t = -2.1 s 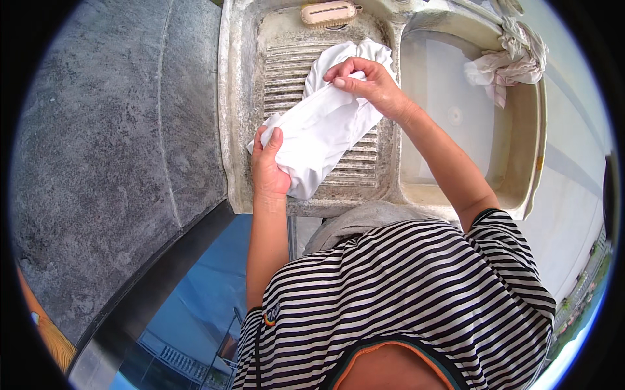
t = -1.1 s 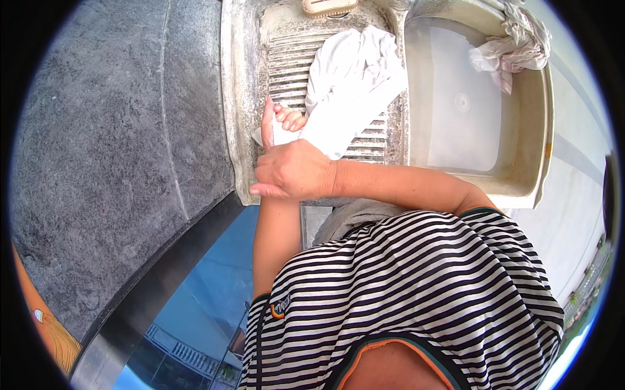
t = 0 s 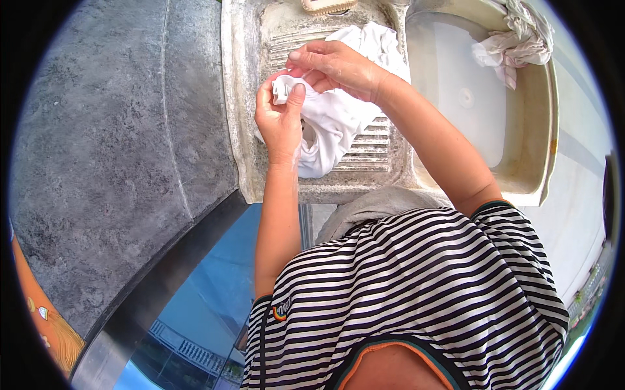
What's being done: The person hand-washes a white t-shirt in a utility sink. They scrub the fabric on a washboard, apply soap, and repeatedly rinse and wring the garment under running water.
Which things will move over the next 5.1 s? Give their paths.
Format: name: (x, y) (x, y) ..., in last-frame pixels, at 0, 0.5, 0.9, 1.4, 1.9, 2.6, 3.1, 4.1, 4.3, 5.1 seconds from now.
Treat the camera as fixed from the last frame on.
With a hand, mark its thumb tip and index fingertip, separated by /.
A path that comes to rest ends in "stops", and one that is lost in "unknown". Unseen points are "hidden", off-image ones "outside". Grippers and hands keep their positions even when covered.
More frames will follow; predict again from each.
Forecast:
white t-shirt: (340, 109) (335, 104) (340, 116) (352, 87) (334, 110) (348, 91) (346, 107) (332, 102) (333, 100) (327, 93)
left hand: (306, 84)/(288, 71) (283, 88)/(271, 89) (249, 86)/(276, 89) (263, 92)/(277, 102) (232, 80)/(248, 79) (260, 106)/(274, 115) (370, 137)/(357, 130) (310, 98)/(308, 77) (307, 106)/(306, 96) (288, 62)/(284, 58)
right hand: (290, 56)/(291, 66) (323, 65)/(328, 66) (287, 95)/(319, 97) (243, 136)/(268, 131) (316, 96)/(328, 89) (251, 152)/(273, 148) (319, 90)/(316, 77) (353, 97)/(357, 94) (327, 37)/(335, 27) (359, 28)/(354, 24)

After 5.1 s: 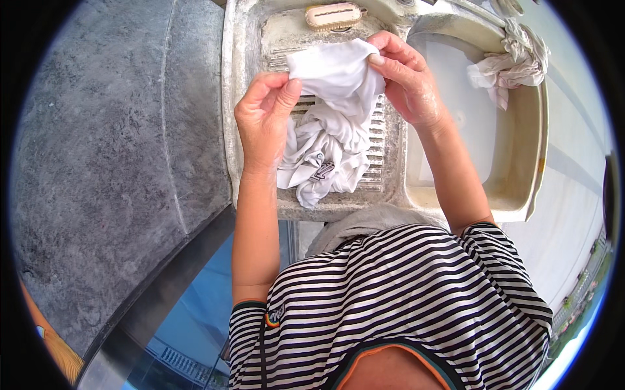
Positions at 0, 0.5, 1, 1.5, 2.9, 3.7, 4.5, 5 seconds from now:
white t-shirt: (332, 119) (309, 134) (311, 136) (329, 142) (324, 124) (334, 119) (337, 115) (332, 118)
beige scrub brush: (333, 16) (333, 16) (333, 16) (333, 16) (333, 16) (333, 16) (331, 15) (280, 43)
left hand: (295, 84)/(291, 79) (211, 113)/(230, 101) (202, 121)/(220, 109) (271, 99)/(285, 109) (311, 114)/(293, 95) (300, 133)/(287, 111) (289, 125)/(296, 118) (295, 124)/(300, 118)
right hand: (370, 55)/(365, 50) (325, 124)/(326, 103) (350, 106)/(361, 94) (268, 96)/(285, 105) (316, 76)/(315, 64) (354, 69)/(343, 56) (338, 24)/(324, 8) (306, 22)/(302, 14)

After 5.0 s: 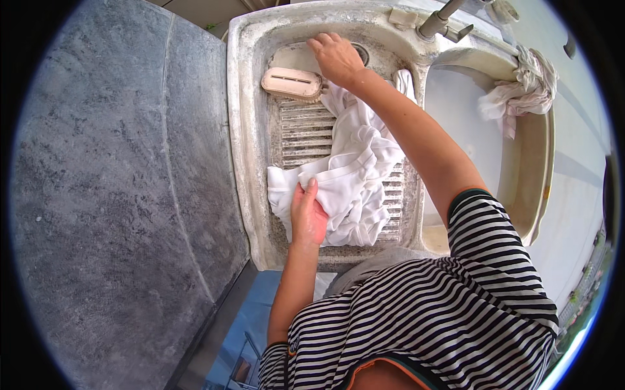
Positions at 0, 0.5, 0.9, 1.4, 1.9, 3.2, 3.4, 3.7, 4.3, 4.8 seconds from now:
white t-shirt: (350, 171) (348, 177) (346, 175) (347, 179) (332, 184) (353, 198) (352, 199) (370, 180) (365, 220) (353, 212)
left hand: (312, 179)/(316, 169) (312, 184)/(321, 171) (303, 184)/(327, 170) (287, 196)/(331, 168) (372, 211)/(371, 192) (289, 211)/(289, 189) (261, 202)/(278, 184) (290, 175)/(311, 181) (313, 152)/(339, 159) (282, 161)/(311, 181)
right hand: (316, 56)/(311, 47) (317, 93)/(327, 91) (324, 127)/(338, 125) (323, 126)/(338, 124) (328, 143)/(343, 145) (311, 164)/(312, 155) (322, 187)/(336, 189) (285, 214)/(312, 207) (303, 174)/(336, 180) (307, 161)/(339, 173)

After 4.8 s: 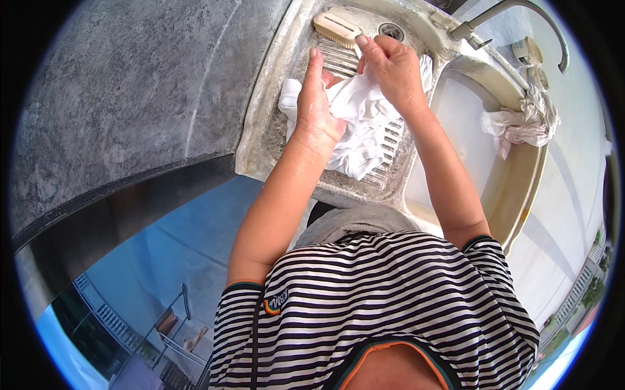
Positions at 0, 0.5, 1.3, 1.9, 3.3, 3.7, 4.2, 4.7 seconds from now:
white t-shirt: (359, 115) (372, 96) (360, 122) (371, 93) (367, 113) (366, 113) (380, 98) (366, 113)
left hand: (317, 55)/(334, 77) (316, 67)/(331, 81) (356, 94)/(356, 88) (320, 70)/(334, 81) (320, 52)/(325, 73) (291, 54)/(299, 76) (299, 68)/(317, 80) (350, 92)/(333, 90)
right hand: (343, 50)/(361, 74) (294, 108)/(324, 117) (357, 97)/(367, 86) (320, 91)/(341, 102) (333, 33)/(348, 45) (343, 83)/(344, 81) (289, 107)/(306, 111) (360, 46)/(377, 64)

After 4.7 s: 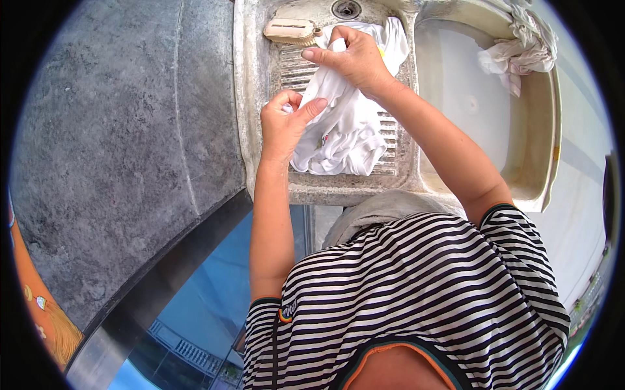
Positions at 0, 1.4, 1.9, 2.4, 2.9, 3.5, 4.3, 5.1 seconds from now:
white t-shirt: (344, 112) (351, 103) (359, 88) (352, 119) (352, 101) (334, 110) (368, 89) (366, 87)
left hand: (319, 98)/(304, 101) (338, 101)/(312, 83) (282, 91)/(302, 88) (305, 112)/(317, 130) (320, 134)/(309, 131) (260, 113)/(270, 110) (297, 95)/(320, 87) (298, 110)/(331, 99)
right hand: (305, 48)/(334, 56) (347, 9)/(349, 9) (276, 91)/(294, 96) (308, 79)/(315, 78) (313, 115)/(314, 106) (315, 92)/(324, 93) (299, 91)/(318, 98) (312, 109)/(321, 100)

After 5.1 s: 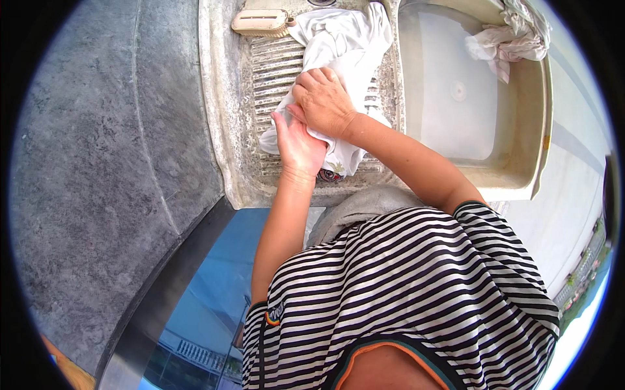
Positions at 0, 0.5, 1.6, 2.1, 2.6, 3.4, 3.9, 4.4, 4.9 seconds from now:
white t-shirt: (347, 78) (332, 99) (338, 93) (332, 103) (340, 93) (337, 92) (332, 102) (314, 113) (332, 102)
left hand: (273, 107)/(309, 92) (301, 110)/(306, 99) (245, 99)/(268, 93) (241, 112)/(263, 108) (243, 112)/(262, 99) (236, 103)/(256, 100) (239, 106)/(260, 89) (260, 114)/(257, 110) (233, 111)/(255, 96)
right hand: (289, 105)/(299, 95) (340, 13)/(351, 14) (238, 113)/(261, 115) (235, 167)/(254, 160) (242, 134)/(257, 130) (223, 130)/(246, 125) (229, 157)/(246, 147) (244, 90)/(278, 76) (236, 134)/(248, 130)

